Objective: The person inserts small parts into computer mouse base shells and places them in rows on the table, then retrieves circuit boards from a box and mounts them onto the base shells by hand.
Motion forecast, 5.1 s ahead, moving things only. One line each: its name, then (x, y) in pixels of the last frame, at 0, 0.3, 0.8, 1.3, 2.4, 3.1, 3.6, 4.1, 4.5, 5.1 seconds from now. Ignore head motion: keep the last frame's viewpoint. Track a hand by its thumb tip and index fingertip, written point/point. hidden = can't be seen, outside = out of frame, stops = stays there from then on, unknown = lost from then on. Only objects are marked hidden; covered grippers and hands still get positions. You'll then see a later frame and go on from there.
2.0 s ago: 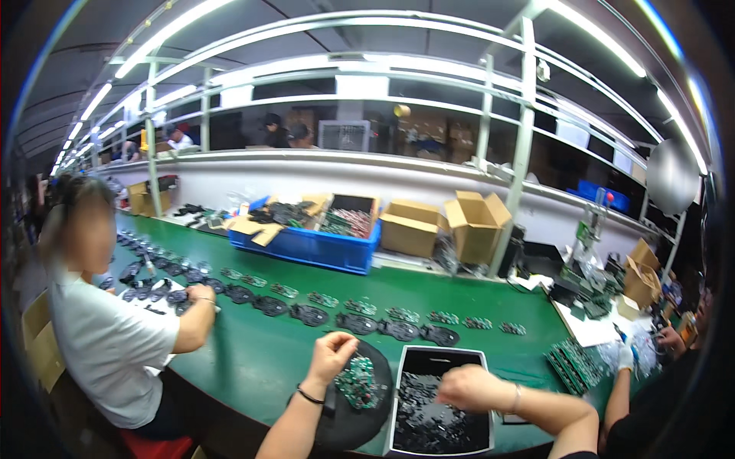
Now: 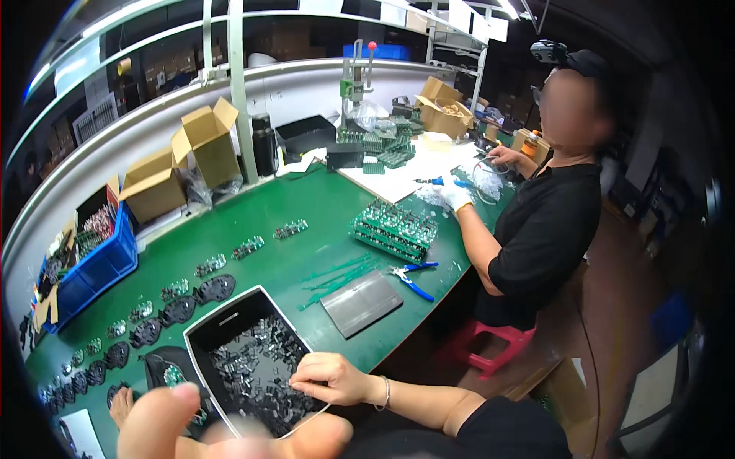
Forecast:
left hand: (276, 403)/(298, 397) (279, 438)/(290, 440) (434, 443)/(446, 446) outside/(299, 449) outside (94, 342)/(32, 329) unknown
right hand: (299, 386)/(297, 384) (298, 387)/(297, 384) (311, 381)/(310, 380) (312, 380)/(311, 379) (311, 375)/(310, 374) (309, 382)/(310, 380) (290, 390)/(290, 387) (292, 386)/(291, 382) (302, 404)/(299, 399) (305, 396)/(306, 392)

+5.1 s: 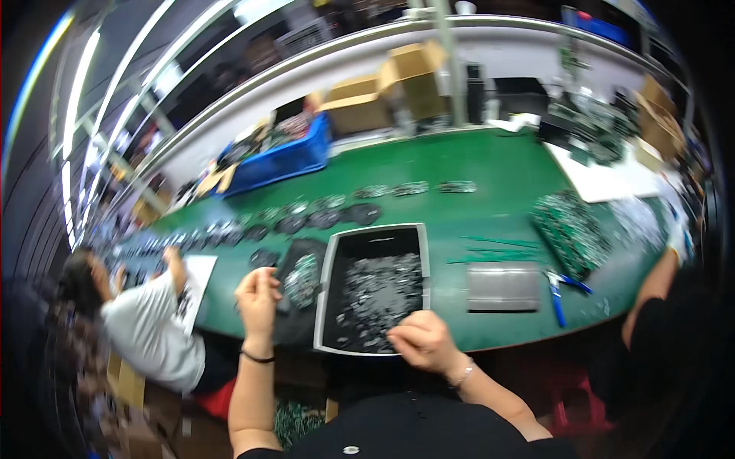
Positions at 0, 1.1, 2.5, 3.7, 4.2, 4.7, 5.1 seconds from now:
green circuit board: (297, 288) (297, 292) (412, 272) (403, 268) (351, 240) (364, 257) (479, 174)
small black plastic part: hidden hidden (463, 267) (445, 257) hidden hidden hidden
left hand: (265, 271)/(276, 274) (302, 308)/(281, 295) (404, 295)/(409, 264) (403, 286)/(405, 255) (362, 262)/(353, 231) (374, 280)/(362, 239) (296, 296)/(290, 286)
right hand: (393, 339)/(395, 336) (379, 327)/(381, 324) (474, 267)/(467, 267) (449, 263)/(447, 260) (415, 302)/(412, 298) (399, 251)/(401, 240) (495, 170)/(499, 166)

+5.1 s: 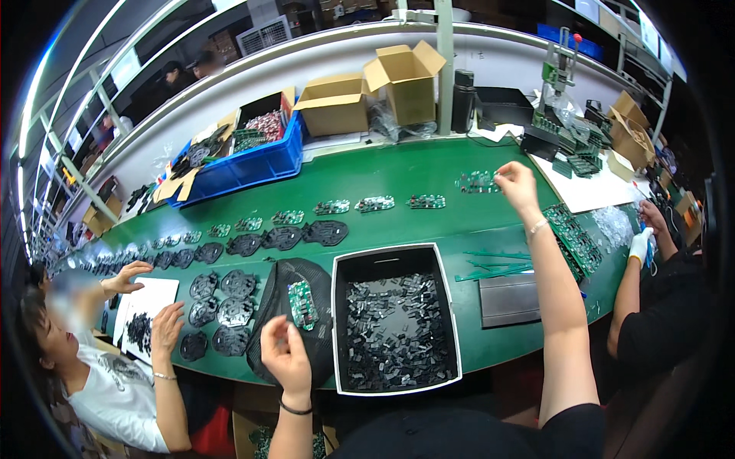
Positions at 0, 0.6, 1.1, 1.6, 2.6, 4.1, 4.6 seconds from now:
green circuit board: (478, 182) (466, 200) (436, 205) stops
green circuit board: (302, 304) (302, 304) (336, 292) (414, 210) (447, 206) (476, 204) (476, 204)
black mouse base shell: (232, 341) (232, 341) (232, 341) (232, 341) (232, 341) (359, 298) (380, 307)
left hand: (294, 328)/(286, 316) (318, 312)/(286, 310) (342, 314)/(312, 284) (345, 320)/(320, 292) (228, 358)/(226, 361) (350, 337)/(351, 327) (367, 341)/(366, 333)
right hand: (494, 180)/(497, 176) (470, 184)/(473, 183) (351, 259)/(341, 244) (439, 188)/(439, 186) (460, 203)/(461, 200) (419, 336)/(414, 332) (430, 304)/(425, 303)

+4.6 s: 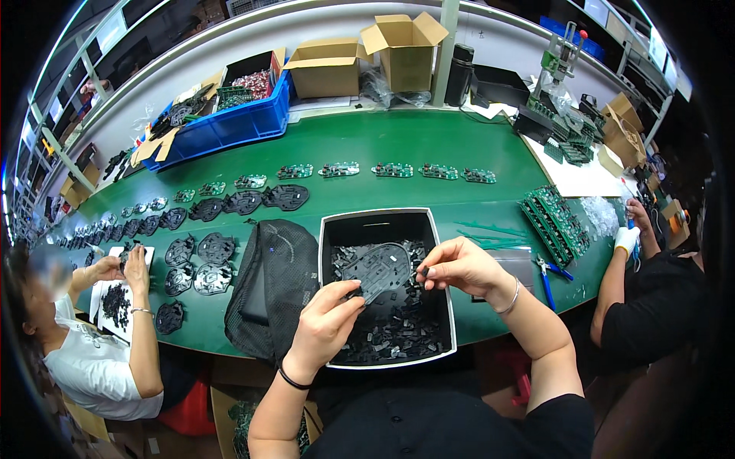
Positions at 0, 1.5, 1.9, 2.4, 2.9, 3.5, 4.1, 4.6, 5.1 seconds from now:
black mouse base shell: (377, 272) (388, 275) (387, 264) (409, 292) (414, 283) (413, 281) (346, 185) (326, 190) (305, 197)
black mouse base shell: (216, 248) (216, 248) (216, 248) (216, 248) (216, 248) (216, 248) (216, 248) (216, 248) (263, 250)
left hand: (360, 309)/(360, 301) (363, 313)/(372, 306) (362, 304)/(371, 297) (378, 318)/(390, 308) (385, 325)/(394, 313) (384, 320)/(393, 309) (372, 313)/(369, 294) (212, 266)/(215, 268) (229, 250)/(224, 246)
right hand: (428, 272)/(422, 270) (620, 311)/(623, 305) (510, 269)/(507, 258) (418, 267)/(419, 258) (413, 275)/(411, 262) (436, 294)/(417, 242) (361, 206)/(358, 171) (327, 210)/(334, 182) (395, 299)/(392, 288)

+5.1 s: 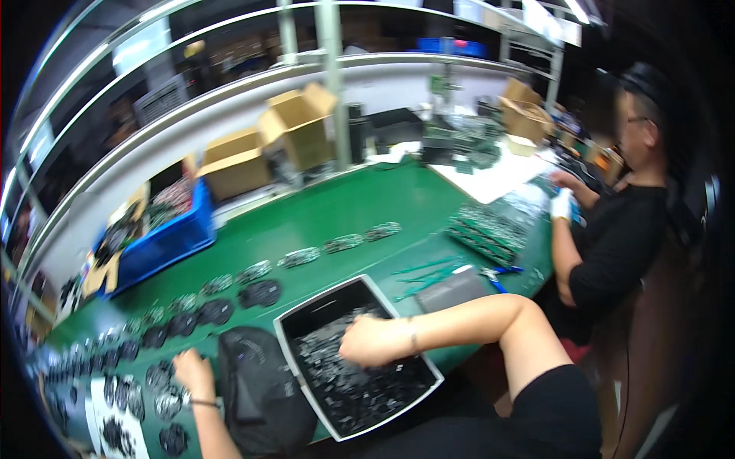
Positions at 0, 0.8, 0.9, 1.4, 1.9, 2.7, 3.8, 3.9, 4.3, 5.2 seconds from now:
black mouse base shell: (235, 356) (344, 325) (347, 327) (365, 347) (374, 356) (382, 353) (290, 280) (283, 282) (279, 289) (279, 288)
black mouse base shell: (201, 391) (201, 391) (201, 391) (201, 391) (201, 391) (201, 391) (201, 391) (201, 391) (201, 391) (255, 354)
small black plastic part: hidden (423, 318) (419, 320) (419, 323) (376, 340) hidden hidden hidden hidden hidden
left hand: (204, 362)/(198, 360) (313, 380)/(320, 370) (320, 381)/(329, 371) (340, 392)/(347, 381) (356, 394)/(360, 382) (356, 398)/(359, 384) (282, 428)/(276, 419) (276, 432)/(270, 424) (204, 394)/(193, 387) (281, 394)/(276, 374)
right hand: (368, 360)/(362, 351) (418, 330)/(410, 318) (420, 328)/(413, 317) (424, 332)/(416, 320) (384, 338)/(382, 333) (381, 342)/(363, 326) (304, 293)/(300, 271) (298, 296)/(294, 273) (284, 287)/(290, 274) (384, 366)/(380, 364)

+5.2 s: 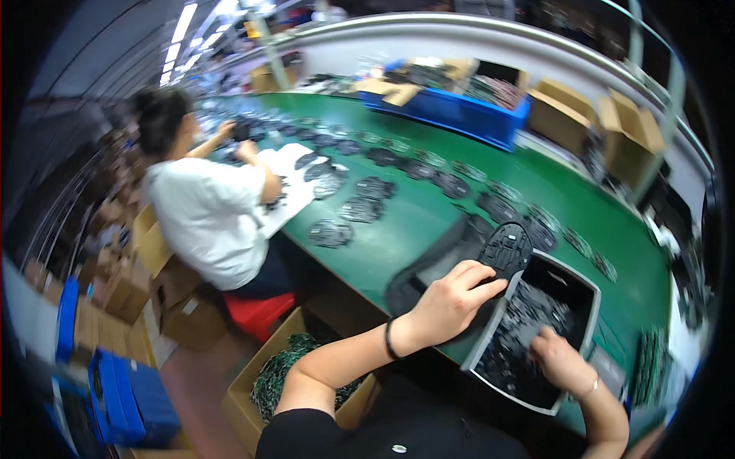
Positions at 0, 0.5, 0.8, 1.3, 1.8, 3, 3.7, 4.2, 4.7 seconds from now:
black mouse base shell: (504, 252) (545, 323) (552, 337) (550, 335) (558, 339) (547, 347) (557, 250) (539, 241) (542, 238)
small black plastic part: hidden (583, 333) (614, 359) (615, 352) (615, 346) hidden hidden hidden hidden
left hand: (479, 297)/(499, 281) (503, 346)/(526, 345) (507, 353)/(532, 355) (515, 352)/(532, 357) (515, 354)/(537, 358) (512, 362)/(533, 364) (429, 458)/(441, 456) (404, 445)/(415, 443) (409, 442)/(413, 443)
right hand: (535, 359)/(534, 354) (591, 333)/(580, 329) (617, 366)/(619, 355) unknown

